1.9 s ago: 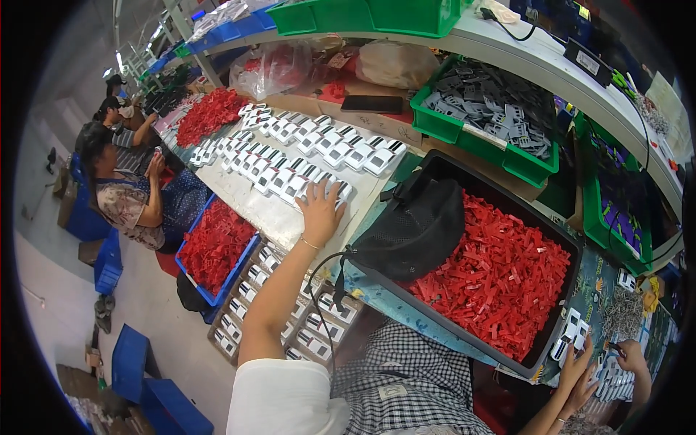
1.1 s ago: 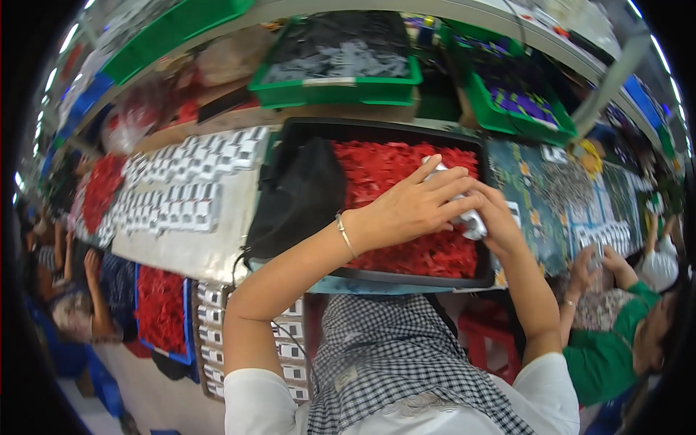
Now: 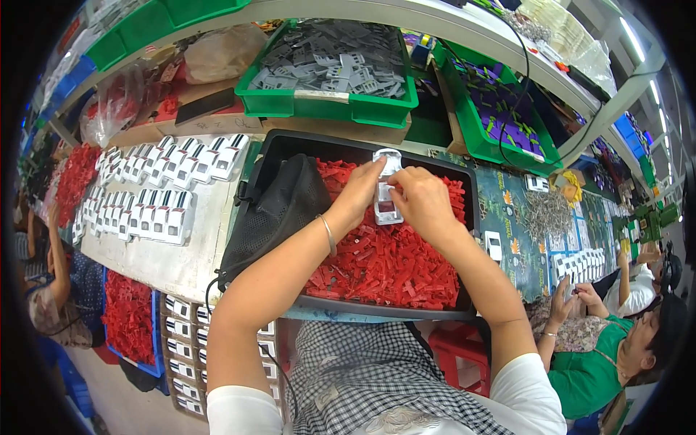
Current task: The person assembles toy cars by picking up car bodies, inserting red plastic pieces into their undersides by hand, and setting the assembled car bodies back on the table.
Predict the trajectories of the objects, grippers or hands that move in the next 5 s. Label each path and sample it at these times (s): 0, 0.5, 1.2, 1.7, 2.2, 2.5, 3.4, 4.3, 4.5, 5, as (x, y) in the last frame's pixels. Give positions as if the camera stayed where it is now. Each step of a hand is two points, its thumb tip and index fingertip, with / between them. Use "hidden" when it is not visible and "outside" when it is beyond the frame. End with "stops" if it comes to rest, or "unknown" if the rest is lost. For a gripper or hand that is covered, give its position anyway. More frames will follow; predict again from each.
white toy car body: (387, 187) (394, 189) (395, 190) (392, 188) (397, 191) (397, 193) (192, 184) (196, 214) stops
white toy car body: (493, 247) (493, 247) (493, 247) (493, 247) (493, 247) (493, 247) (492, 253) (452, 243) (442, 223) (376, 160)
left hand: (382, 156)/(395, 166) (391, 166)/(402, 174) (387, 163)/(404, 173) (383, 161)/(400, 166) (398, 181)/(400, 177) (399, 185)/(398, 180) (211, 192)/(201, 170) (428, 250)/(454, 227) (430, 216)/(433, 207) (380, 148)/(383, 148)
right hand: (397, 192)/(396, 182) (404, 195)/(401, 187) (406, 184)/(404, 178) (401, 184)/(402, 176) (404, 181)/(403, 156) (401, 183)/(401, 167) (493, 249)/(504, 231) (465, 247)/(456, 209) (472, 204)/(448, 199) (408, 204)/(409, 197)

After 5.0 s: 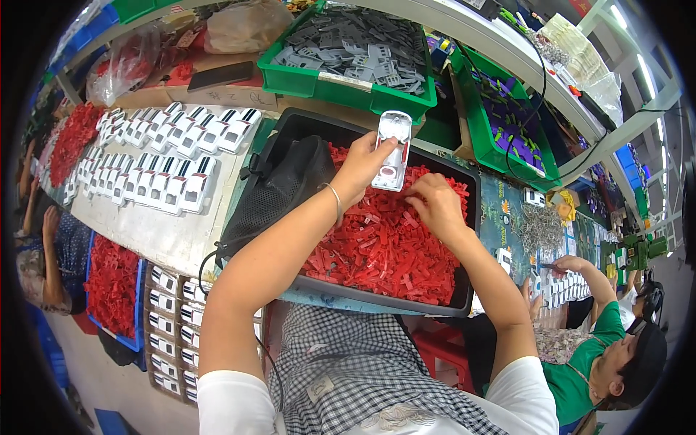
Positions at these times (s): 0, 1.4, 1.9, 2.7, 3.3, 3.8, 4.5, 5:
white toy car body: (177, 185) (177, 185) (177, 185) (177, 185) (177, 185) (169, 188) (163, 203) (163, 196)
white toy car body: (197, 184) (197, 184) (197, 184) (197, 184) (197, 184) (188, 178) (180, 176) (193, 183)
white toy car body: (391, 151) (398, 173) (400, 180) (394, 188) (238, 189) (210, 181) (197, 167) (221, 199)
small red plastic piece: hidden (399, 162) (400, 172) (402, 179) hidden hidden hidden hidden
left hand: (394, 141)/(396, 142) (397, 157)/(403, 163) (400, 173)/(395, 173) (403, 173)/(407, 172) (239, 200)/(242, 176) (213, 194)/(206, 171) (198, 183)/(194, 162) (207, 193)/(207, 177)
right hand: (412, 199)/(414, 193) (405, 170)/(413, 157) (405, 173)/(409, 156) (426, 160)/(416, 145) (392, 184)/(392, 175) (400, 180)/(400, 173) stops

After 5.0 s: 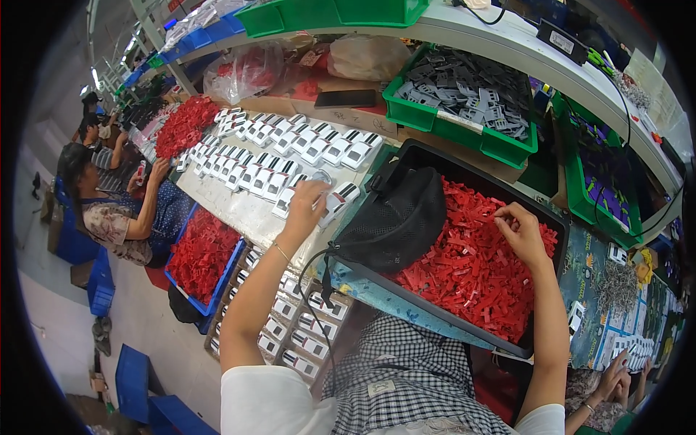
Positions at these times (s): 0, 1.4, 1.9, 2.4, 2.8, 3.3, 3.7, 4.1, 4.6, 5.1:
white toy car body: (315, 187) (313, 195) (312, 197) (303, 193) (296, 189) (287, 185) stops
white toy car body: (339, 202) (339, 202) (333, 202) (306, 187) stops
white toy car body: (575, 316) (575, 316) (575, 316) (575, 316) (571, 318) (544, 294) (498, 203) (502, 211) stops
left hand: (325, 198)/(328, 185) (342, 207)/(329, 185) (339, 215)/(333, 187) (308, 198)/(305, 171) (325, 173)/(328, 153) (532, 303)/(563, 295) (501, 190)/(506, 191) (499, 185)/(511, 198) (496, 188)/(509, 198) (491, 187)/(502, 197)
right hand: (499, 222)/(499, 216) (497, 228)/(498, 223) (498, 229)/(498, 224) (539, 232)/(543, 225) (549, 324)/(571, 315) (530, 309)/(553, 281) (513, 289)/(517, 283) (522, 241)/(528, 238) (505, 220)/(506, 216) (501, 231)/(495, 223)

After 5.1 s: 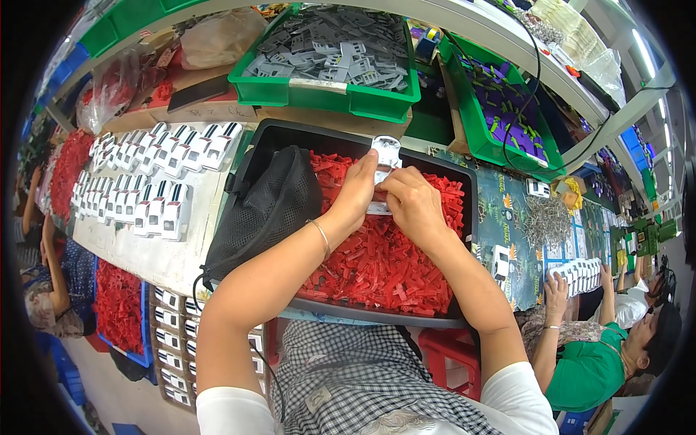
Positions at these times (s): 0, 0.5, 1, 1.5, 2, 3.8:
white toy car body: (382, 175) (389, 179) (393, 176) (393, 177) (397, 182) (390, 176)
left hand: (371, 150)/(388, 158) (383, 156)/(399, 165) (392, 155)/(405, 161) (391, 157)/(405, 162) (400, 172)/(395, 177) (388, 164)/(395, 168)
right hand: (393, 196)/(384, 190) (394, 190)/(391, 186) (403, 174)/(403, 167) (405, 172)/(406, 165) (403, 172)/(407, 150) (400, 169)/(410, 146)

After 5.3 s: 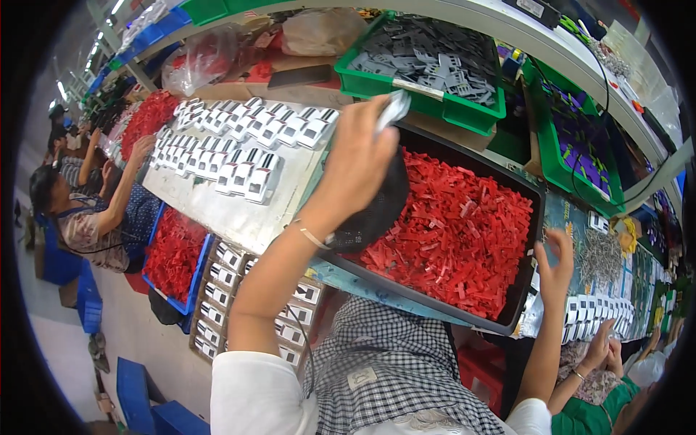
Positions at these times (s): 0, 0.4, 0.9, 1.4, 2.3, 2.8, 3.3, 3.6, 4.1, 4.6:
white toy car body: (389, 112) (288, 177) (259, 170) stops
white toy car body: (541, 273) (541, 273) (551, 282) (519, 255) (453, 173) (460, 192) (463, 183) (463, 185) (459, 188) (467, 194)
small red plastic piece: hidden hidden hidden hidden (461, 223) (463, 205) (464, 186) (465, 176) (462, 177) (470, 185)
left hand: (390, 133)/(386, 102) (298, 181)/(290, 162) (274, 168)/(274, 151) (449, 214)/(462, 181) (454, 151)/(463, 160) (462, 171)/(468, 182) (461, 164)/(467, 173) (464, 170)/(469, 176) (461, 177)/(464, 179) (468, 189)/(468, 184)
right hand: (540, 250)/(549, 234) (517, 300)/(542, 281) (553, 303)/(557, 291) (552, 264)/(543, 257) (469, 227)/(468, 218) (470, 193)/(469, 188) (468, 193)/(467, 185) (472, 187)/(473, 180) (472, 185)/(485, 166) (474, 185)/(482, 166)

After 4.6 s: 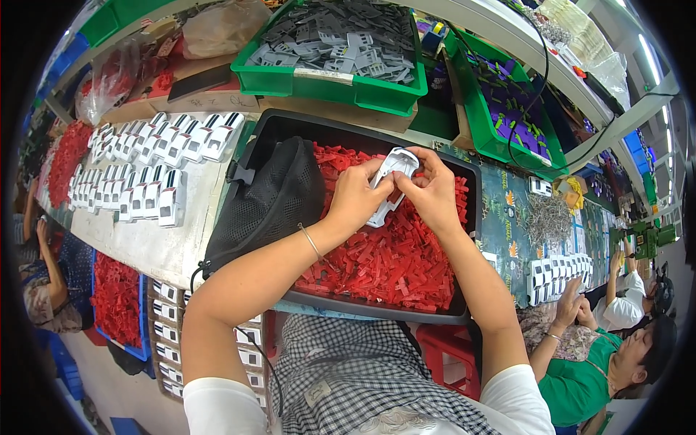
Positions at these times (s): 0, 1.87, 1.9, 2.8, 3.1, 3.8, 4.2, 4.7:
white toy car body: (390, 186) (208, 146) (202, 150) (192, 195) stops
white toy car body: (489, 261) (489, 261) (489, 261) (463, 237) (419, 199) (388, 182) (384, 180) (391, 183)
small red plastic piece: hidden hidden hidden hidden hidden (410, 190) (391, 181) (396, 173)
left hand: (392, 179)/(391, 173) (220, 155)/(212, 135) (206, 169)/(198, 152) (378, 239)/(406, 198) (418, 199)/(421, 192) (386, 155)/(399, 167) (386, 157)/(399, 167) (389, 160)/(399, 175)
right hand: (397, 175)/(404, 152) (494, 249)/(502, 237) (494, 256)/(503, 242) (471, 262)/(473, 228) (448, 220)/(443, 200) (415, 202)/(419, 195) (389, 188)/(393, 177) (403, 179)/(405, 172)

